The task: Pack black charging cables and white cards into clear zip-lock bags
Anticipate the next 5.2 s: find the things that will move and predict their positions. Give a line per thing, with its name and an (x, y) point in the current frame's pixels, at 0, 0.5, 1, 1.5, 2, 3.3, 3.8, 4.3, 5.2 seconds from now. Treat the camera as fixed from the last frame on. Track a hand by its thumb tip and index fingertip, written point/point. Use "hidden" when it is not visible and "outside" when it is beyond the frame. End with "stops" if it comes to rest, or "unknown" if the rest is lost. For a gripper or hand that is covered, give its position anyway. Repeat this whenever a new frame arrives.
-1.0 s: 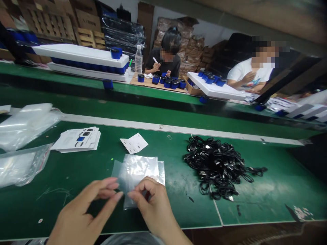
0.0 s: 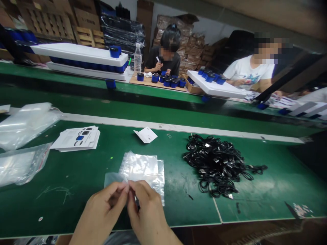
clear zip-lock bag: (117, 185) (123, 186) (115, 170) (113, 157) (110, 161) (133, 178) stops
folded white card: (146, 135) (146, 135) (144, 134) (121, 188) (128, 190) hidden hidden (134, 174) (133, 175)
coiled black charging cable: hidden hidden hidden hidden hidden hidden (216, 187) (192, 184) (179, 188)
left hand: (130, 189)/(128, 196) (124, 193)/(120, 207) (111, 176)/(107, 188) (104, 168)/(107, 175) (105, 169)/(106, 180) unknown
right hand: (132, 194)/(123, 187) (134, 192)/(134, 202) (143, 145)/(145, 137) (132, 192)/(129, 194) (122, 196)/(125, 203) (150, 190)/(147, 180) (231, 190)/(221, 184) (192, 181)/(192, 173) (181, 189)/(182, 189)

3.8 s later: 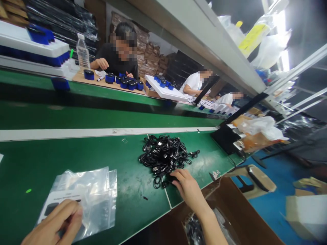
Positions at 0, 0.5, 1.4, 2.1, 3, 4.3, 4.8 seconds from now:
clear zip-lock bag: (64, 208) (66, 204) (64, 208) (60, 210) (68, 212) (64, 232) (60, 241)
folded white card: hidden (64, 205) (60, 208) (56, 208) (61, 211) (53, 243) outside
coiled black charging cable: (166, 181) (146, 187) (129, 198) (96, 215) (80, 216) (61, 242) outside
right hand: (177, 180)/(170, 177) (146, 184)/(146, 175) (131, 198)/(132, 198) (109, 223)/(98, 226) (95, 221)/(92, 222) (88, 217)/(87, 231) (83, 212)/(84, 221)

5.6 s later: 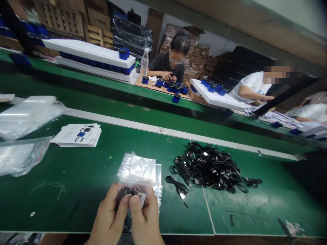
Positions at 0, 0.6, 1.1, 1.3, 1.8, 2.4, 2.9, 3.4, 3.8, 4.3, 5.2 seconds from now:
clear zip-lock bag: (133, 201) (133, 203) (134, 206) (132, 211) outside outside hidden hidden hidden hidden hidden
coiled black charging cable: (129, 203) (132, 212) (132, 219) (130, 223) outside outside hidden hidden hidden hidden hidden
small stack of clear zip-lock bags: (141, 171) (141, 171) (141, 171) (141, 171) (141, 171) (141, 171) (141, 171) (141, 185) (142, 186) (140, 176) (142, 173)
left hand: (129, 192)/(132, 191) (131, 188)/(132, 194) (133, 197)/(133, 209) (132, 199)/(129, 215) (91, 235)/outside outside unknown
right hand: (133, 194)/(132, 190) (139, 189)/(137, 198) (139, 196)/(136, 205) (136, 202)/(135, 214) (111, 236)/(113, 243) unknown

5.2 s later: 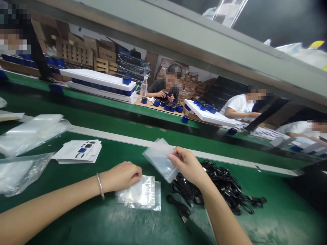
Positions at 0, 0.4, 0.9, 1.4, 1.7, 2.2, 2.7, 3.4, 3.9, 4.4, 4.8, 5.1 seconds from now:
small stack of clear zip-lock bags: (141, 192) (138, 191) (138, 194) (133, 193) (116, 187) stops
bunch of white printed cards: hidden hidden hidden hidden hidden (73, 152) (73, 135) (91, 177) (93, 175) (89, 174) (93, 173) (95, 176)
left hand: (141, 179)/(139, 182) (129, 190)/(138, 164) (126, 201)/(139, 168) (125, 199)/(132, 172) (107, 197)/(112, 193) (98, 201)/(97, 201) (90, 169)/(104, 174) (87, 179)/(89, 184) (84, 175)/(96, 170) (79, 157)/(97, 166) (84, 159)/(99, 166) (88, 178)/(100, 171)
right hand: (168, 156)/(168, 161) (145, 191)/(145, 170) (142, 204)/(144, 180) (145, 183)/(142, 173) (99, 162)/(99, 160) (76, 160)/(76, 151) (90, 138)/(88, 143) (84, 158)/(82, 147) (82, 155)/(79, 152) (91, 140)/(88, 145) (101, 181)/(98, 183) (111, 173)/(113, 157)

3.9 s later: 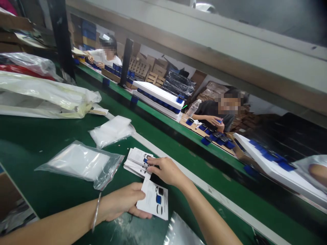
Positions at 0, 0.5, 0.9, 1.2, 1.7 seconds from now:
bunch of white printed cards: (154, 199) (154, 199) (156, 198) (163, 209) outside
left hand: (149, 196)/(153, 192) (152, 176)/(156, 188) (156, 182)/(157, 189) (163, 211)/(163, 200) unknown
right hand: (147, 169)/(143, 164) (161, 160)/(153, 161) (163, 214)/(157, 212) (177, 212)/(179, 191) outside

